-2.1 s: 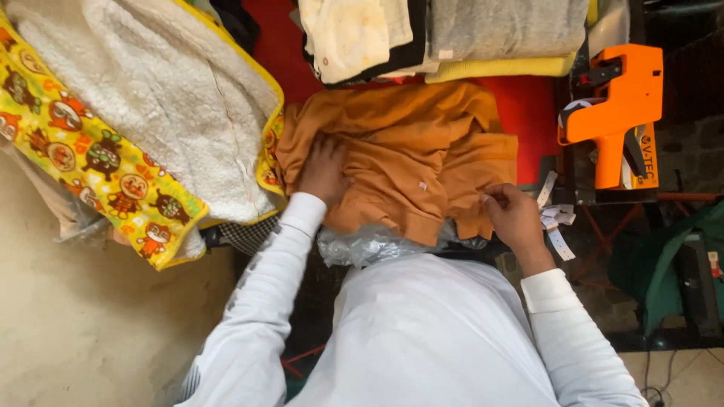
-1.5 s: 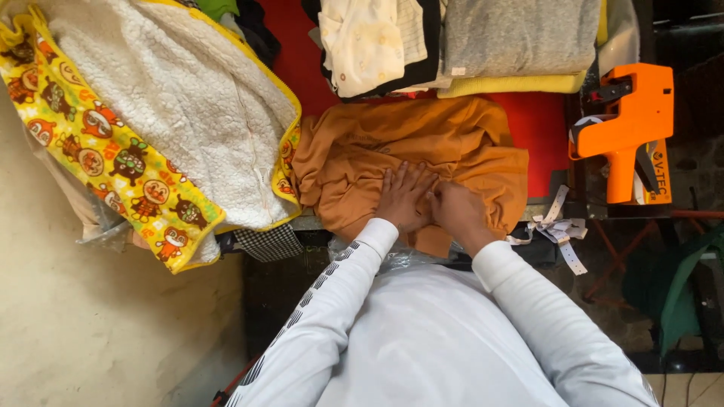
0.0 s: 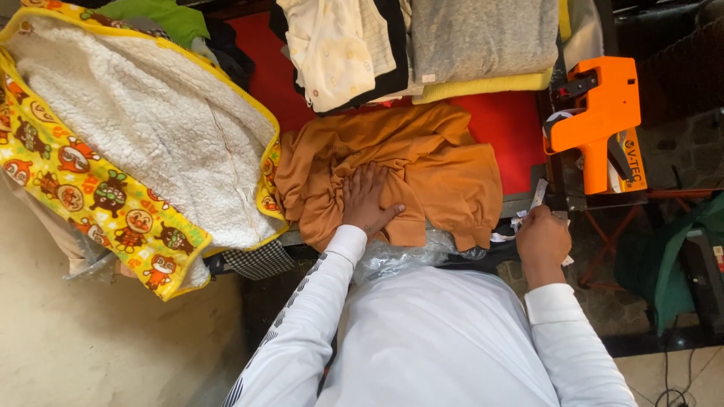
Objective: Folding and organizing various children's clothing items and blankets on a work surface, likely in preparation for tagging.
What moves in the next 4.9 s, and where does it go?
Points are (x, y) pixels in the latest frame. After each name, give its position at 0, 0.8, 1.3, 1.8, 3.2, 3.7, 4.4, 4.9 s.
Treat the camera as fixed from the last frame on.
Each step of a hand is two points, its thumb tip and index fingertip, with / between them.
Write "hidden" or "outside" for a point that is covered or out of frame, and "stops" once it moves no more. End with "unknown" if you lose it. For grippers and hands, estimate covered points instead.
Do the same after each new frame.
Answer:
left hand: (405, 207)/(385, 169) (406, 208)/(385, 170) (406, 207)/(384, 170) (402, 206)/(383, 169) (316, 195)/(316, 200) (385, 206)/(383, 201) (385, 222)/(389, 218) (394, 217)/(387, 204)
right hand: (531, 222)/(533, 222) (528, 219)/(529, 214) (532, 223)/(533, 221) (525, 227)/(528, 221) (444, 184)/(436, 180) (410, 194)/(406, 193) (415, 203)/(416, 175) (420, 199)/(414, 175)

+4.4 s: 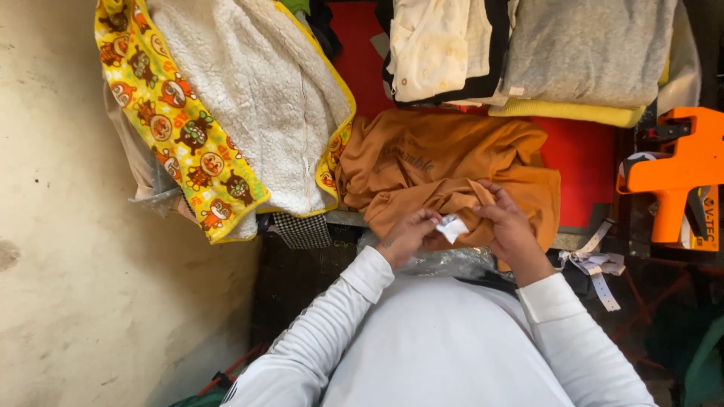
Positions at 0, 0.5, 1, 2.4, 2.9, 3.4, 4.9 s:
left hand: (437, 220)/(442, 217) (446, 218)/(440, 204) (444, 211)/(441, 197) (433, 205)/(439, 196) (432, 206)/(433, 196) (443, 197)/(437, 194) (415, 191)/(417, 194)
right hand: (474, 208)/(480, 181) (480, 205)/(478, 181) (453, 226)/(455, 196) (461, 221)/(460, 213) (479, 203)/(472, 199) (474, 212)/(470, 203) (466, 210)/(471, 204)

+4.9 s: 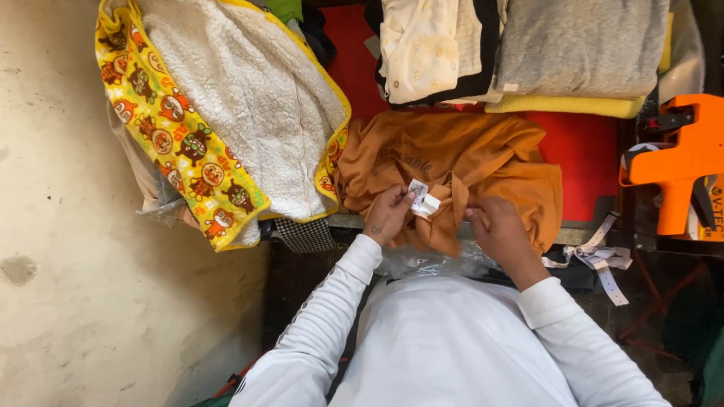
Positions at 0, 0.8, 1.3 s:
left hand: (414, 195)/(417, 197) (358, 199)/(360, 176) (403, 236)/(403, 229)
right hand: (466, 212)/(472, 206) (536, 185)/(536, 170) (486, 225)/(489, 214)

